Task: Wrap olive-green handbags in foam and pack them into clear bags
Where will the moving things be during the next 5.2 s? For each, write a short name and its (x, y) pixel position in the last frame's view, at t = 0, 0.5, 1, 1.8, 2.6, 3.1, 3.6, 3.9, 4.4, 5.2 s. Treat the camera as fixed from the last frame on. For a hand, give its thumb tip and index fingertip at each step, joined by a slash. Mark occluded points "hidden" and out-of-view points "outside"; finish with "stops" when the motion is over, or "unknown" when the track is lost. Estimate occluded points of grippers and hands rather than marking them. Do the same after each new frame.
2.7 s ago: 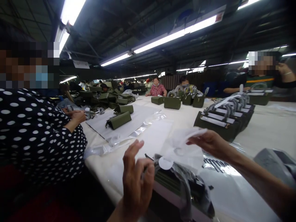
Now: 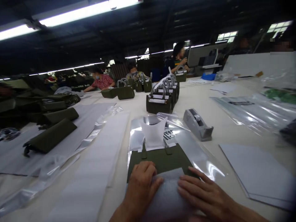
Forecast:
olive-green handbag: (162, 176) (162, 180) (159, 177) (160, 173) (161, 177) (158, 171) (158, 172) (161, 177) (159, 178) (159, 180)
long white foam strip: (166, 194) (161, 195) (161, 194) (168, 194) (159, 194) (163, 186) (164, 187) (159, 190) (156, 191) (156, 193)
small white foam sheet: (154, 133) (159, 141) (163, 149) (166, 154) (165, 161) (162, 158) stops
piece of clear tape: hidden hidden hidden hidden hidden hidden (212, 129) (207, 140) (178, 168) hidden
left hand: (158, 174)/(156, 172) (174, 153)/(173, 156) (176, 159)/(177, 161) (181, 164)/(185, 160) (188, 205)/(185, 175) (171, 183)/(180, 176) (173, 184)/(180, 176) (185, 214)/(180, 177) (178, 209)/(181, 176) (180, 208)/(183, 177)
right hand: outside/(184, 195) (188, 213)/(182, 190) (187, 197)/(181, 179) (186, 167)/(189, 169) (189, 160)/(184, 149) (210, 117)/(212, 119) (213, 128)/(213, 132) (206, 140)/(209, 143) (178, 167)/(181, 175) (196, 183)/(198, 189)

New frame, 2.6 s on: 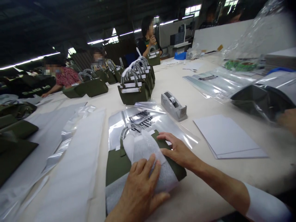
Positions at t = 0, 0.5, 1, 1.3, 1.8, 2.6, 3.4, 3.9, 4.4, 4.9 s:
olive-green handbag: (142, 171) (138, 166) (138, 167) (140, 172) (137, 173) (137, 176) (133, 176) (134, 162) (133, 161) (135, 180)
long white foam strip: (143, 188) (144, 179) (144, 180) (140, 185) (136, 188) (136, 189) (133, 193) (132, 172) (133, 186) (133, 202)
small white foam sheet: (144, 154) (142, 151) (142, 151) (144, 152) (143, 149) (144, 150) (134, 149) (136, 140) (134, 148) (133, 150)
piece of clear tape: hidden hidden (185, 109) (180, 122) (153, 161) hidden hidden hidden hidden hidden
left hand: (167, 193)/(162, 165) (150, 177)/(158, 167) (152, 177)/(158, 167) (166, 201)/(157, 168) (160, 198)/(158, 167) (161, 198)/(160, 167) (156, 215)/(160, 197) (122, 146)/(126, 138) (122, 157)/(123, 151) (114, 197)/(113, 197)
right hand: (164, 148)/(159, 138) (181, 98)/(183, 99) (185, 108)/(186, 111) (179, 122)/(182, 124) (153, 160)/(157, 167) (170, 171)/(173, 175) (118, 161)/(124, 140) (122, 149)/(124, 142) (128, 158)/(120, 148) (126, 162)/(119, 155)

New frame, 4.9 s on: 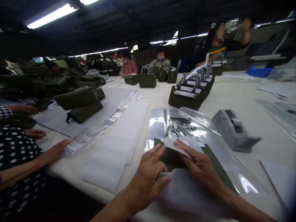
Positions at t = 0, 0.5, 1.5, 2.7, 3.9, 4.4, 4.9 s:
olive-green handbag: (190, 176) (185, 174) (188, 176) (187, 172) hidden (184, 170) (177, 166)
long white foam strip: (185, 192) (177, 191) (178, 193) (185, 189) hidden (181, 185) (169, 182)
small white foam sheet: (181, 148) (180, 154) (183, 156) (183, 156) hidden (180, 156) (174, 155)
piece of clear tape: hidden hidden hidden hidden (261, 128) (253, 154) (161, 165)
left hand: (166, 176)/(165, 175) (164, 165)/(160, 163) (158, 171)/(156, 162) (159, 186)/(164, 169) unknown
right hand: (181, 154)/(174, 145) (179, 170)/(166, 162) (175, 173)/(161, 166) (164, 190)/(157, 168) (260, 128)/(266, 133) (256, 151)/(261, 154) (167, 167)/(162, 167)

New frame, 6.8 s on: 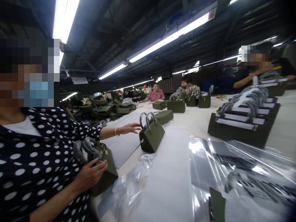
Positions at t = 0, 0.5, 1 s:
olive-green handbag: (245, 213) outside outside
small white foam sheet: (252, 207) (252, 207) outside
left hand: (115, 180)/(128, 178) (142, 202)/(143, 191) outside

